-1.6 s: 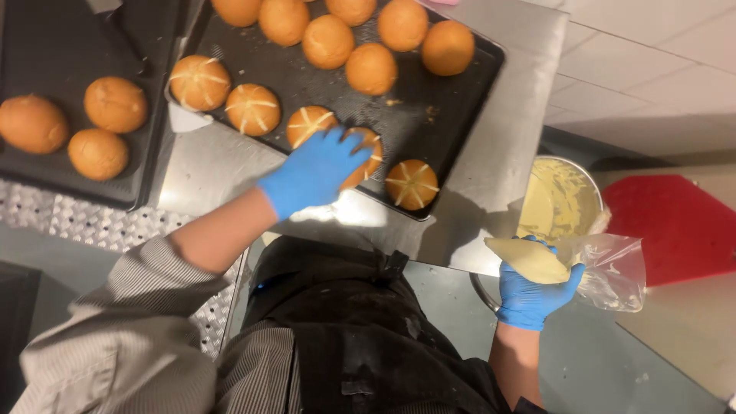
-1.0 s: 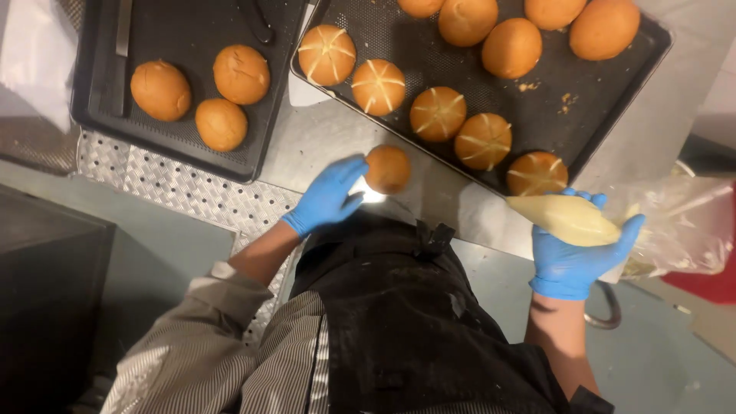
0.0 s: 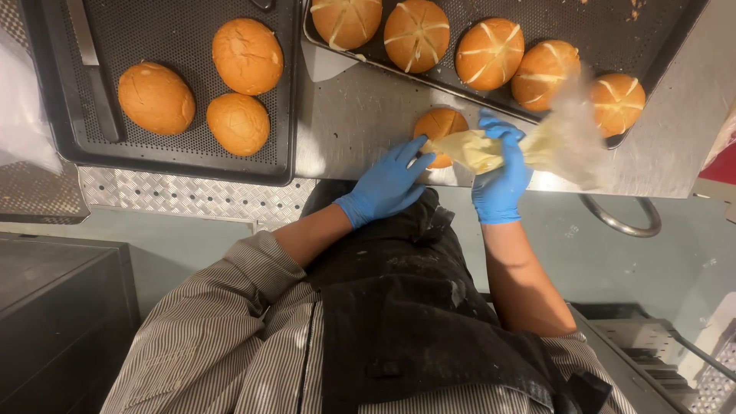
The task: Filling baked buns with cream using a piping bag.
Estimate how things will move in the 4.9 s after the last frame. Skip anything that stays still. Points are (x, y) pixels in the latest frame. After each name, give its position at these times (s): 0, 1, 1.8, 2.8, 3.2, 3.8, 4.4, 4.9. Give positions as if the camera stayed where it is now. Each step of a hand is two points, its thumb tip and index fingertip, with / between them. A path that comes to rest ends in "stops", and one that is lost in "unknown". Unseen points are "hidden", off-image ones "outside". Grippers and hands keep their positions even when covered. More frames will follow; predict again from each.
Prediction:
round scored golden bun: (440, 136) (438, 139) (440, 146) (438, 147) (436, 143) (433, 149) stops
left hand: (419, 191)/(429, 157) (407, 155)/(423, 124) (401, 166)/(415, 132) (399, 185)/(413, 162) (404, 151)/(428, 122) (397, 173)/(418, 154) (395, 177)/(398, 154) (393, 163)/(414, 130)
right hand: (519, 139)/(501, 139) (521, 128)/(496, 151) (525, 129)/(501, 146) (517, 126)/(497, 142) (513, 122)/(494, 140) (505, 126)/(489, 144) (492, 126)/(483, 143) (499, 125)/(485, 144)

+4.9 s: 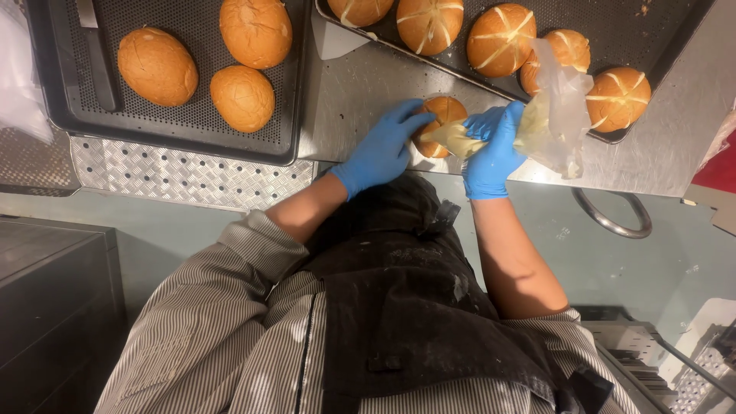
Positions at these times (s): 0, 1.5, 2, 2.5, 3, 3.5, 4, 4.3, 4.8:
clear piping bag of cream: (523, 131) (523, 135) (528, 135) (595, 149) (628, 194) outside outside outside outside
round scored golden bun: (439, 127) (439, 132) (438, 132) (441, 132) (466, 134) (627, 59) (662, 37) stops
round scored golden bun: hidden hidden hidden hidden outside outside outside outside (540, 95)
left hand: (400, 144)/(424, 110) (401, 170)/(416, 144) (397, 167)/(402, 143) (415, 157)/(418, 134) (448, 138)/(447, 122) (607, 51)/(604, 32) (651, 6)/outside outside (549, 119)/(596, 63)
right hand: (511, 106)/(495, 126) (512, 113)/(498, 120) (516, 110)/(507, 118) (662, 122)/(615, 133) (682, 186)/(632, 168) outside outside outside outside

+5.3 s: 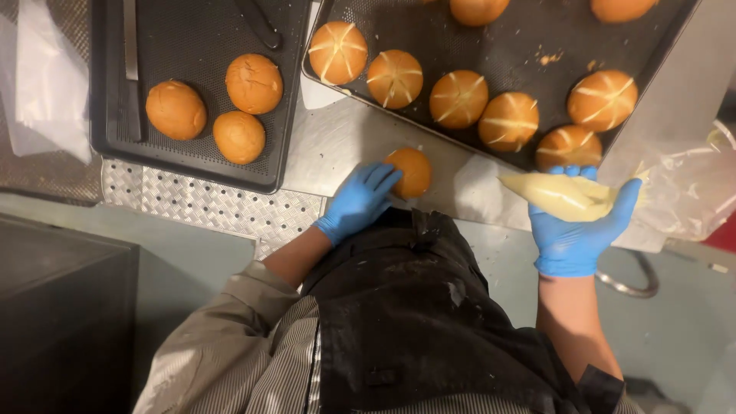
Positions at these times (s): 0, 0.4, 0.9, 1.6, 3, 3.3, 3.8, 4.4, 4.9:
clear piping bag of cream: (596, 198) (506, 197) (453, 180) (458, 177) (460, 181) (461, 188) (463, 185) (452, 173) (449, 167)
left hand: (387, 206)/(398, 173) (381, 190)/(391, 174) (378, 196)/(385, 170) (373, 181)/(380, 162) (379, 177)/(406, 158) (374, 179)/(394, 167) (364, 196)/(386, 175) (361, 203)/(370, 172) (358, 172)/(380, 145)
right hand: (644, 184)/(589, 179) (538, 181)/(500, 173) (448, 167)/(431, 171) (448, 160)/(427, 182) (448, 162)/(432, 182) (450, 171)/(433, 189) (452, 167)/(433, 187) (437, 154)/(421, 174) (435, 148)/(423, 172)

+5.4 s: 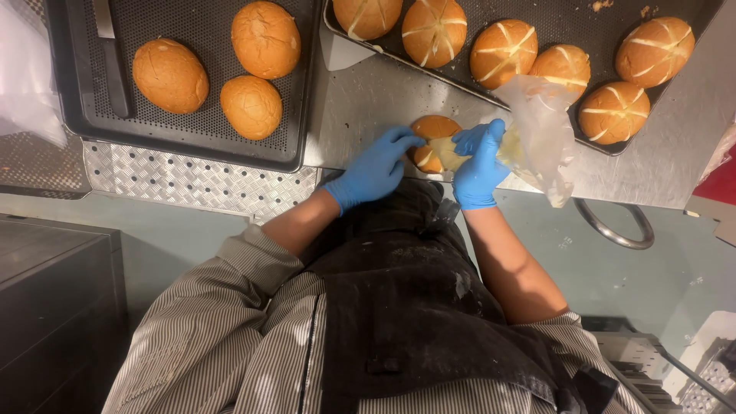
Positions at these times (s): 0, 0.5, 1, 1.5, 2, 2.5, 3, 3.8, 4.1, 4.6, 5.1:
clear piping bag of cream: (508, 146) (507, 134) (514, 137) (514, 137) (498, 127) (498, 133) (482, 137) (648, 195) (653, 217) outside outside
round scored golden bun: (435, 144) (433, 143) (436, 142) (432, 141) (423, 141) (420, 141) (418, 141) (426, 137) (431, 132) (563, 9) (635, 15)
left hand: (398, 163)/(422, 143) (400, 174)/(405, 141) (407, 138)/(438, 122) (397, 143)/(423, 132) (382, 158)/(394, 132) (393, 151)/(414, 130) (380, 161)/(400, 134) (412, 167)/(415, 144) (419, 150)/(416, 127) (540, 12)/outside outside
right hand: (496, 123)/(475, 146) (491, 114)/(474, 136) (502, 115)/(480, 139) (498, 114)/(481, 134) (482, 106)/(471, 118) (483, 113)/(474, 120) (468, 116)/(448, 141) (702, 178)/(646, 197) (695, 218)/(664, 209) outside outside

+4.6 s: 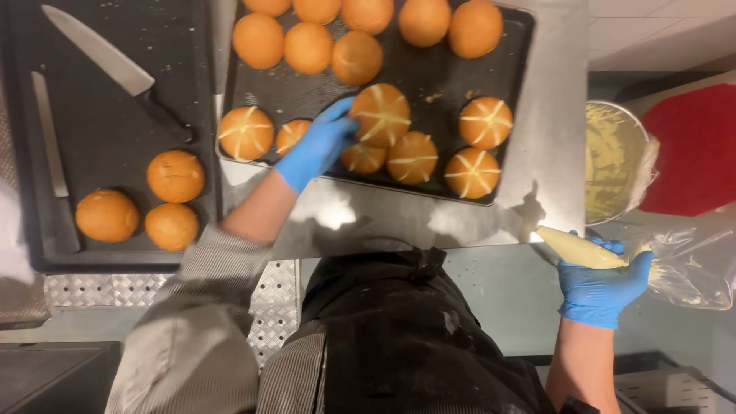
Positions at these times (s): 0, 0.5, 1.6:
clear piping bag of cream: (615, 258) (705, 216) (708, 289)
round scored golden bun: (379, 115) (441, 106) (441, 106)
left hand: (355, 124)/(364, 101) (513, 118)/(515, 98) (690, 271)/(694, 268)
right hand: (654, 257)/(618, 256) (694, 211)/(680, 195) outside

